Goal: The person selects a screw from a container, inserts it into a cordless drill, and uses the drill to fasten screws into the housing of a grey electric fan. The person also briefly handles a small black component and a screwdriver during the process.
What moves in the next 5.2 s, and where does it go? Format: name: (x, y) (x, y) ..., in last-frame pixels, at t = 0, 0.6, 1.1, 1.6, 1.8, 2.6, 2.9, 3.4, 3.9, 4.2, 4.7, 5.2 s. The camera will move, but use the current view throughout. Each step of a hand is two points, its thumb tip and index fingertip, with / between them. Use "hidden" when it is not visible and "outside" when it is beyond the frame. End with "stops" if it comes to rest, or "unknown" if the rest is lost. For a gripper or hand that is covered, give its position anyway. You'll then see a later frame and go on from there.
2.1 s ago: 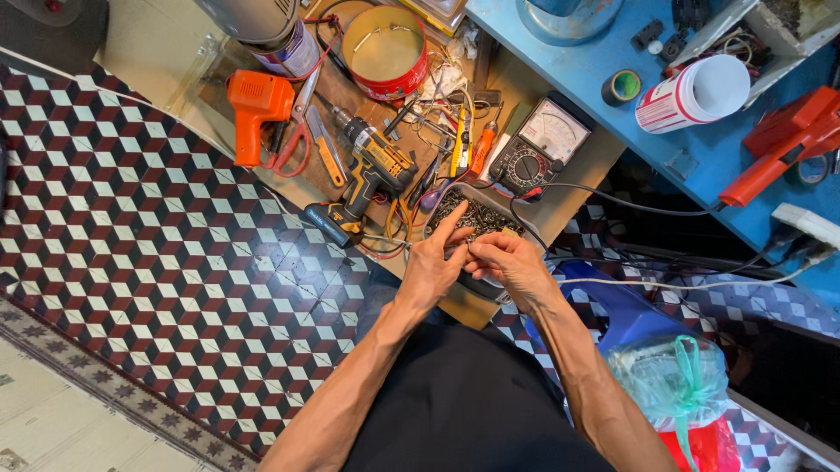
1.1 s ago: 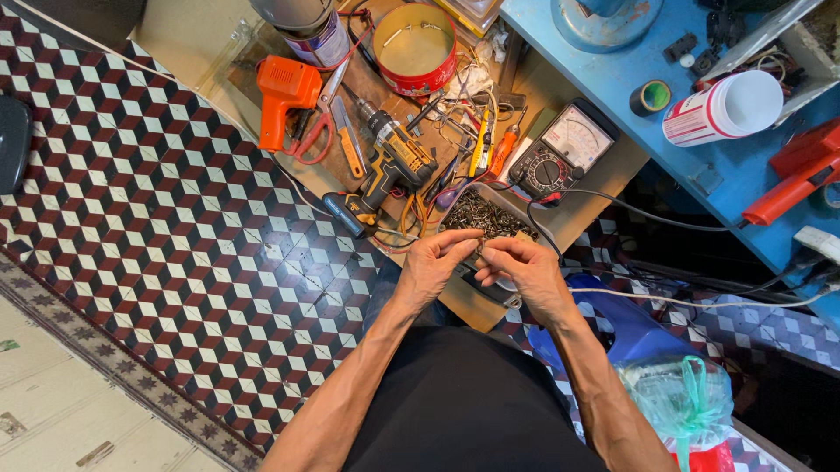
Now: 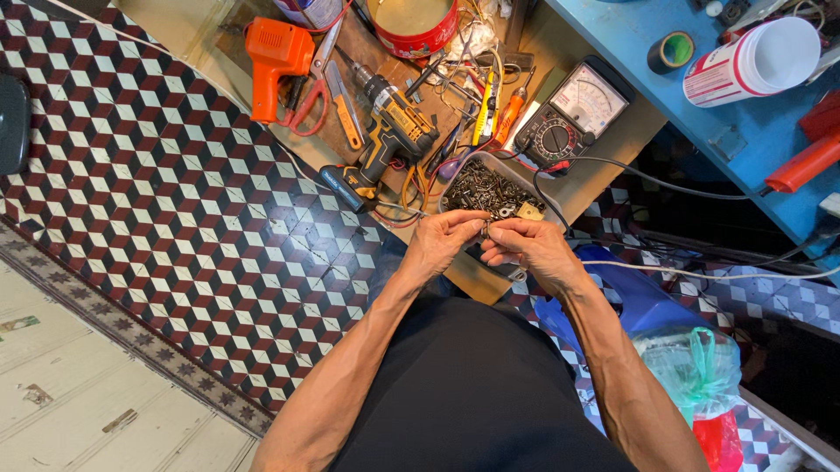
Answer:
small metal screw: (487, 223) (490, 241) (461, 237) (447, 221) (450, 219) (487, 208) (484, 207) (479, 206) (482, 215) (457, 231) (435, 249) (439, 254)
left hand: (478, 223)/(486, 215) (484, 240)/(497, 211) (456, 242)/(458, 235) (439, 223)/(448, 215) (443, 219)/(451, 211) (475, 208)/(479, 199) (474, 206)/(479, 199) (469, 212)/(468, 201) (472, 219)/(471, 206) (446, 233)/(448, 224) (431, 252)/(432, 245) (436, 258)/(436, 251)
right hand: (498, 230)/(488, 231) (499, 249)/(495, 248) (500, 216)/(495, 210) (480, 195)/(487, 199) (488, 205)/(485, 218) (499, 196)/(492, 206) (497, 198)/(491, 202) (499, 196)/(483, 202) (493, 206)/(486, 209) (515, 211)/(508, 205) (451, 199)/(459, 191) (467, 197)/(465, 180)

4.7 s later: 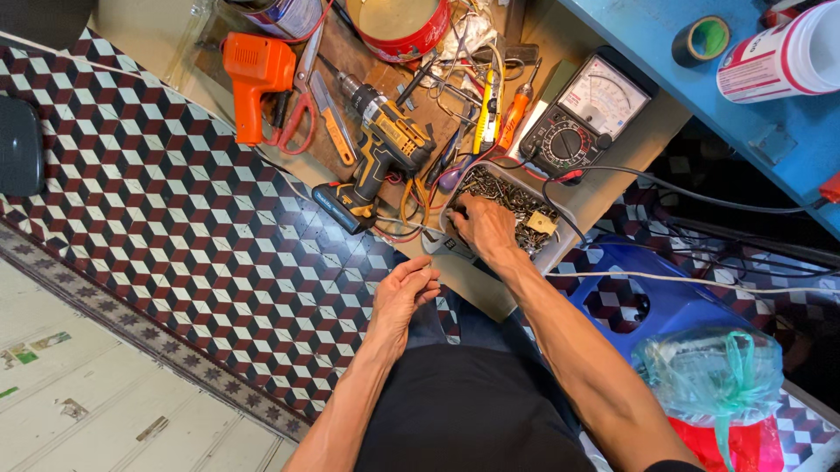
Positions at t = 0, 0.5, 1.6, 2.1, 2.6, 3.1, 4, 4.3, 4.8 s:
flat dark green bar: (469, 240) (469, 240) (469, 240) (469, 225) (505, 214) (485, 218) (496, 197) (507, 198) (525, 208)
small metal screw: (432, 265) (436, 270) (444, 278) (448, 278) (446, 277) (452, 277) (458, 279) (460, 282) (481, 278)
left hand: (426, 270)/(429, 259) (432, 276)/(434, 265) (439, 284)/(444, 274) (443, 283)/(447, 274) (440, 283)/(445, 274) (445, 282)/(450, 273) (453, 285)/(457, 276) (455, 286)/(459, 277) (478, 288)/(479, 271)
right hand: (446, 211)/(455, 200) (462, 209)/(459, 190) (479, 238)/(491, 229) (474, 233)/(487, 221) (505, 211)/(519, 202) (491, 220)/(492, 208) (504, 205)/(506, 194) (522, 196)/(517, 191) (550, 258)/(554, 245)

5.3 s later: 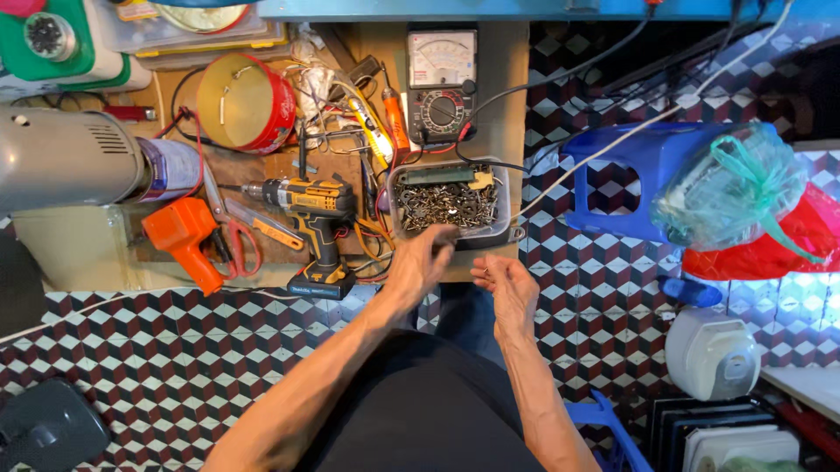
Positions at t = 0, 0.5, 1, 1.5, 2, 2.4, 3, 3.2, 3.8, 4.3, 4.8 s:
small metal screw: (483, 260) (487, 274) (494, 285) (487, 268) (461, 241) (400, 217) (366, 195) (378, 193) (384, 193) (335, 153) (292, 137)
small metal screw: hidden hidden hidden (461, 225) (427, 217) (391, 219) (354, 204) (365, 202) (373, 204) (310, 171) (277, 143)
left hand: (454, 247)/(456, 222) (446, 216)/(445, 212) (478, 221)/(472, 216) (458, 219)/(462, 218) (406, 220)/(425, 216) (374, 222)/(397, 220) (351, 208)/(364, 210) (360, 204)/(372, 208) (370, 205)/(383, 211) (291, 183)/(303, 171) (256, 153)/(282, 155)
right hand: (490, 258)/(482, 259) (492, 271)/(483, 276) (500, 283)/(491, 287) (495, 271)/(487, 268) (473, 253)/(466, 235) (411, 214)/(409, 198) (377, 193)/(374, 187) (388, 192)/(385, 187) (394, 193)/(391, 186) (353, 157)/(341, 144) (301, 140)/(299, 128)

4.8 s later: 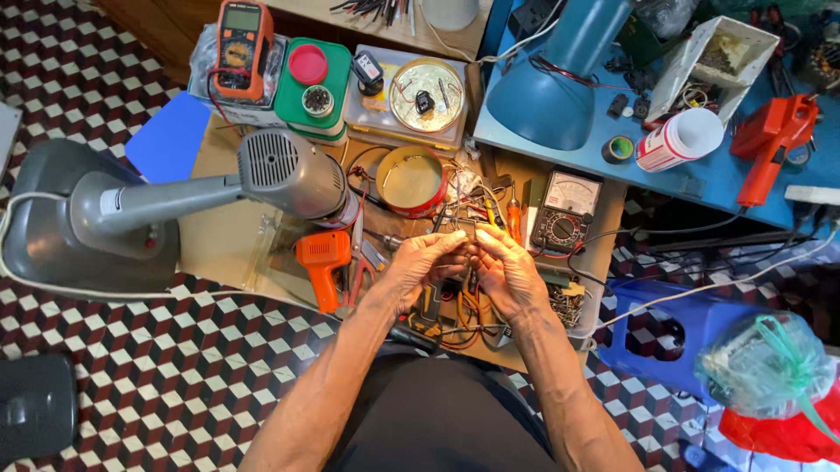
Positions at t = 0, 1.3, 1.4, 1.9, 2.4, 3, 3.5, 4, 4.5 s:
small metal screw: (476, 231) (477, 228) (478, 229) (480, 221) (499, 177) (505, 170) (501, 180) (437, 291) (413, 299)
small metal screw: (467, 232) (473, 228) (474, 228) (476, 220) (494, 174) (499, 167) (494, 178) (392, 267) hidden
left hand: (453, 235)/(463, 240) (465, 228)/(468, 232) (466, 227)/(468, 233) (471, 219)/(472, 223) (488, 182)/(489, 187) (491, 177)/(494, 181) (487, 186)/(491, 192) (400, 260)/(399, 265) (398, 301)/(414, 304)
right hand: (486, 236)/(482, 226) (485, 234)/(486, 227) (484, 235)/(485, 228) (486, 226)/(485, 218) (504, 189)/(507, 178) (510, 185)/(514, 173) (504, 194)/(507, 181) (440, 296)/(443, 287) (413, 309)/(428, 291)

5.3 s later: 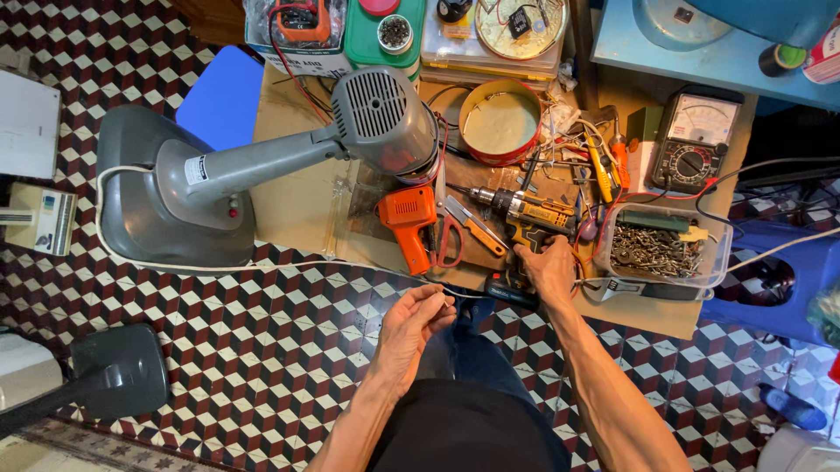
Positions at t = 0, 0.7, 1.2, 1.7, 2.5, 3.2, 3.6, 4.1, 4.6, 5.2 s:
yellow and black cordless drill: (535, 219) (646, 357) (531, 456) (508, 442) (520, 374) (558, 360) (553, 359) (533, 261) (562, 346) (578, 359)
small metal screw: (442, 290) (448, 235) (417, 201) (407, 197) (411, 160) (425, 129) (428, 137) (389, 119) (422, 149) (470, 198)
left hand: (434, 297)/(439, 290) (428, 237)/(442, 236) (399, 199)/(415, 204) (392, 180)/(410, 192) (385, 162)/(410, 170) (317, 138)/(317, 94) (355, 186)/(345, 92) (354, 160)/(346, 78) (385, 175)/(410, 179) (462, 191)/(482, 195)
right hand: (515, 247)/(547, 244) (599, 363)/(622, 336) (517, 422)/(554, 396) (481, 438)/(526, 412) (485, 389)/(534, 351) (509, 371)/(541, 342) (497, 383)/(543, 346) (487, 316)/(541, 258) (514, 369)/(573, 317) (568, 368)/(575, 337)

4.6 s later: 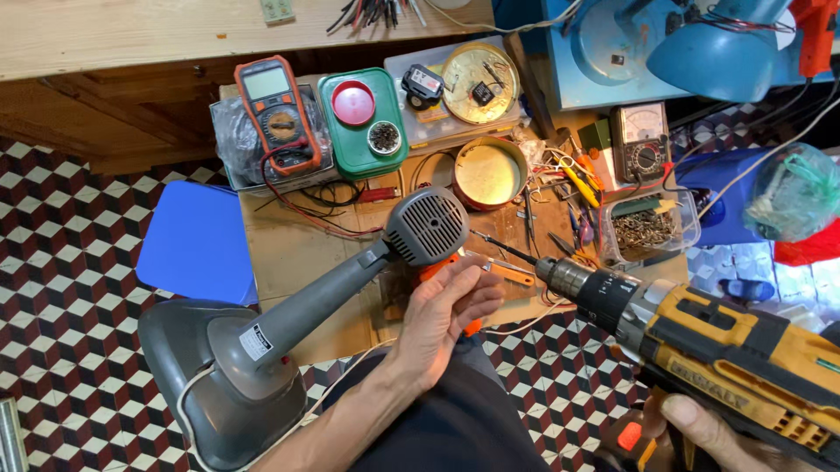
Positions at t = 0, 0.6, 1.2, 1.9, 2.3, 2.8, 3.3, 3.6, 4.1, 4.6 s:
yellow and black cordless drill: (722, 367) (678, 358) (663, 355) (658, 345) (642, 364) (628, 394) (621, 411) (631, 418) (668, 421) (649, 405)
small metal screw: (478, 235) (514, 252) (499, 252) (507, 254) (500, 261) (492, 272) (494, 278) (496, 274) (490, 259) (522, 255)
left hand: (469, 273)/(483, 265) (508, 251)/(519, 245) (502, 235)/(497, 237) (503, 249)/(503, 251) (489, 257)/(493, 260) (483, 268)/(487, 268) (492, 285)/(500, 278) (495, 286)/(503, 284) (488, 270)/(505, 273) (521, 271)/(515, 248)
right hand: (669, 392)/(683, 331) (670, 363)/(653, 334) (650, 354)/(640, 339) (636, 351)/(628, 334) (627, 374)/(618, 345) (606, 401)/(604, 371) (601, 418)/(600, 382) (599, 427)/(602, 390) (606, 417)/(613, 374) (637, 420)/(617, 378)

